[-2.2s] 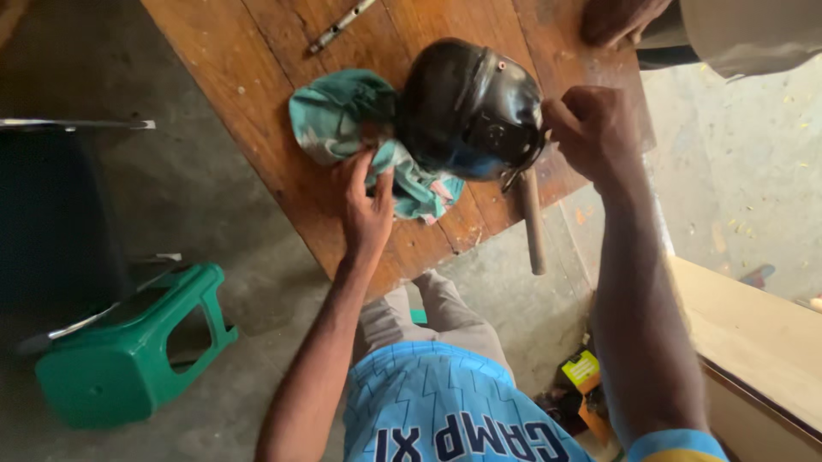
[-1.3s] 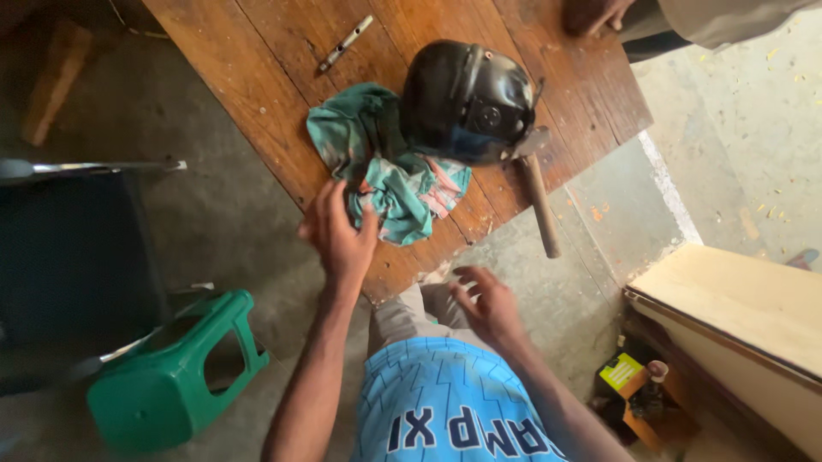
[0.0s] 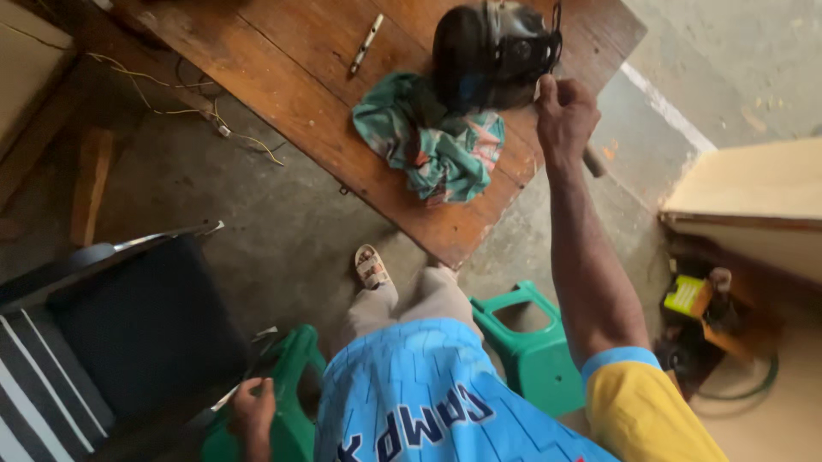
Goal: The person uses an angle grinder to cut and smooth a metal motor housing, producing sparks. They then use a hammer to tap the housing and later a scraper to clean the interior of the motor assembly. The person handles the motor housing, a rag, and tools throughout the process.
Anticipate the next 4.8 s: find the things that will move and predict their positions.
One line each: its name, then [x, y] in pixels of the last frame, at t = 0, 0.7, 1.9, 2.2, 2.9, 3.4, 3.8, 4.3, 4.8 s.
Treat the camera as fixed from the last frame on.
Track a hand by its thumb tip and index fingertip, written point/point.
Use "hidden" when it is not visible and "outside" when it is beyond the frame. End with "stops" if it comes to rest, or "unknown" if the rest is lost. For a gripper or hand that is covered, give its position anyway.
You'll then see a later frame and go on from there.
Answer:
corded angle grinder: hidden outside [418, 255] outside outside [440, 278] [423, 243] [494, 246] [465, 286]
left hand: [272, 371]/[259, 372] [188, 131]/[175, 125] [133, 159]/[165, 171] [95, 183]/[100, 189] [226, 241]/[198, 210] [453, 337]/[445, 289] [453, 298]/[442, 275] [526, 295]/[487, 272] [495, 304]/[460, 295]
right hand: [546, 75]/[548, 90] [315, 144]/[314, 151] [346, 276]/[366, 266] outside [594, 452]/[618, 439] [463, 302]/[450, 263] [428, 244]/[400, 251] [497, 225]/[465, 238] [473, 246]/[451, 250]

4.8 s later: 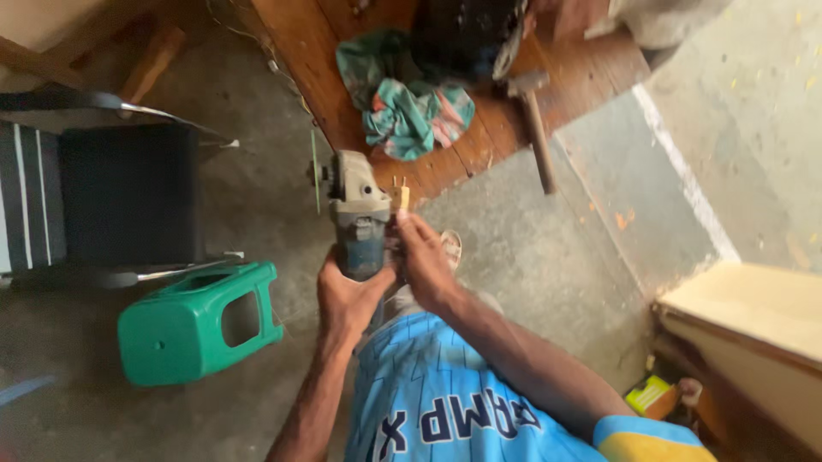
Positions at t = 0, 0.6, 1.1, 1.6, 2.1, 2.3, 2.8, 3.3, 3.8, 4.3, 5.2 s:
corded angle grinder: [360, 225] [289, 266] [265, 308] [251, 310] [317, 253] [378, 205] [445, 116] [443, 109] [446, 110] [427, 130] [428, 137]
left hand: [393, 266]/[370, 250] [334, 292]/[313, 287] [315, 325]/[289, 318] [305, 325]/[280, 321] [353, 286]/[337, 280] [402, 245]/[388, 226] [468, 191]/[425, 155] [463, 175]/[432, 148] [465, 176]/[439, 152] [434, 202]/[422, 173] [443, 196]/[418, 174]
right hand: [408, 217]/[392, 217] [429, 203]/[429, 204] [409, 198]/[412, 199] [406, 195]/[411, 196] [382, 245]/[364, 249] [359, 233]/[357, 215] [421, 139]/[418, 137] [422, 126]/[421, 127] [423, 128]/[424, 130] [402, 141]/[407, 128] [403, 147]/[404, 144]

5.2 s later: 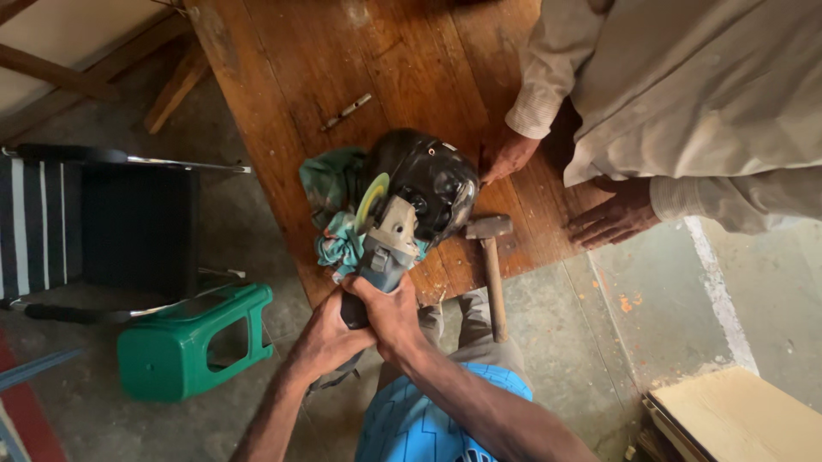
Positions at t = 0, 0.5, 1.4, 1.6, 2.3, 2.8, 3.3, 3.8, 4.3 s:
corded angle grinder: [383, 261] [390, 269] [403, 261] [404, 260] [403, 255] [401, 256] [402, 251] [401, 244] [400, 242]
left hand: [384, 329]/[371, 290] [394, 339]/[376, 295] [405, 331]/[390, 289] [407, 331]/[388, 291] [400, 330]/[398, 297] [399, 330]/[393, 301] [397, 323]/[391, 290] [392, 317]/[391, 290] [395, 313]/[393, 283]
right hand: [348, 279]/[356, 267] [358, 290]/[363, 279] [372, 283]/[376, 277] [372, 282]/[373, 277] [371, 278]/[377, 273] [369, 277]/[372, 273] [369, 269]/[374, 267] [367, 262]/[375, 259] [366, 259]/[377, 255]

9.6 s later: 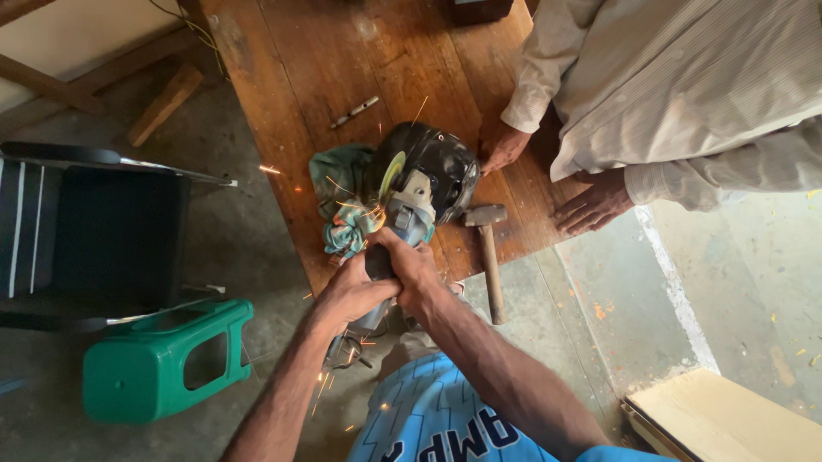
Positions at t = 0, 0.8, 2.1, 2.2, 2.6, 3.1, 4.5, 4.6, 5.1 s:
corded angle grinder: [405, 222] [404, 215] [371, 287] [377, 288] [402, 284] [418, 247] [363, 240] [358, 242] [376, 248]
left hand: [399, 285]/[403, 267] [399, 280]/[404, 268] [388, 349]/[360, 319] [393, 349]/[368, 322] [413, 350]/[386, 314] [420, 314]/[398, 273] [388, 304]/[341, 264] [379, 306]/[340, 270] [379, 324]/[367, 286]
right hand: [374, 235]/[377, 240] [374, 231]/[379, 235] [343, 308]/[353, 302] [351, 310]/[363, 299] [374, 309]/[378, 303] [385, 269]/[393, 261] [331, 275]/[334, 261] [324, 281]/[328, 270] [348, 277]/[348, 261]

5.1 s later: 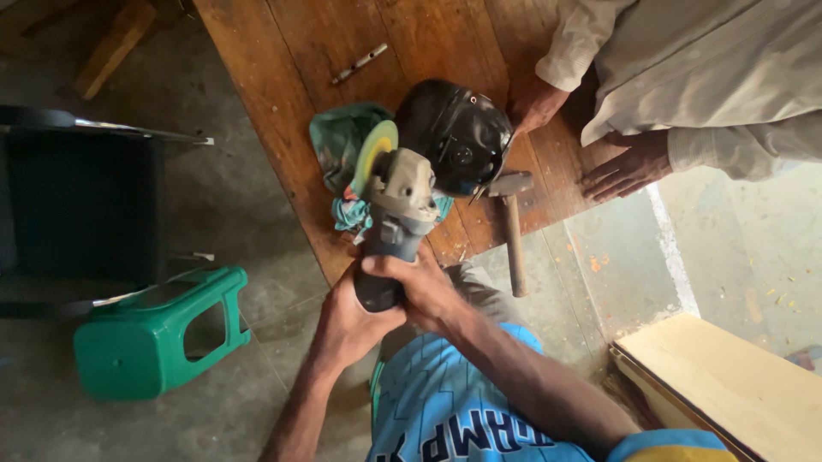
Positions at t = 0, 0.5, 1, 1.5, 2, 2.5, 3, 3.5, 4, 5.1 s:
corded angle grinder: [394, 228] [442, 218] [486, 235] [493, 240] [483, 249] [489, 260] [487, 255] [486, 253] [489, 250] [492, 246]
left hand: [402, 308]/[384, 266] [449, 311]/[430, 251] [462, 342]/[448, 259] [462, 344]/[460, 267] [460, 359]/[479, 315] [458, 372]/[476, 326] [457, 365]/[476, 325] [460, 363]/[478, 329] [462, 364]/[482, 333] [467, 361]/[481, 337]
right hand: [370, 265]/[365, 244] [417, 248]/[412, 230] [442, 251]/[457, 244] [437, 248]/[469, 246] [429, 258]/[478, 246] [437, 276]/[487, 264] [440, 274]/[490, 263] [440, 276]/[488, 264] [443, 273]/[490, 263] [444, 269]/[486, 262]

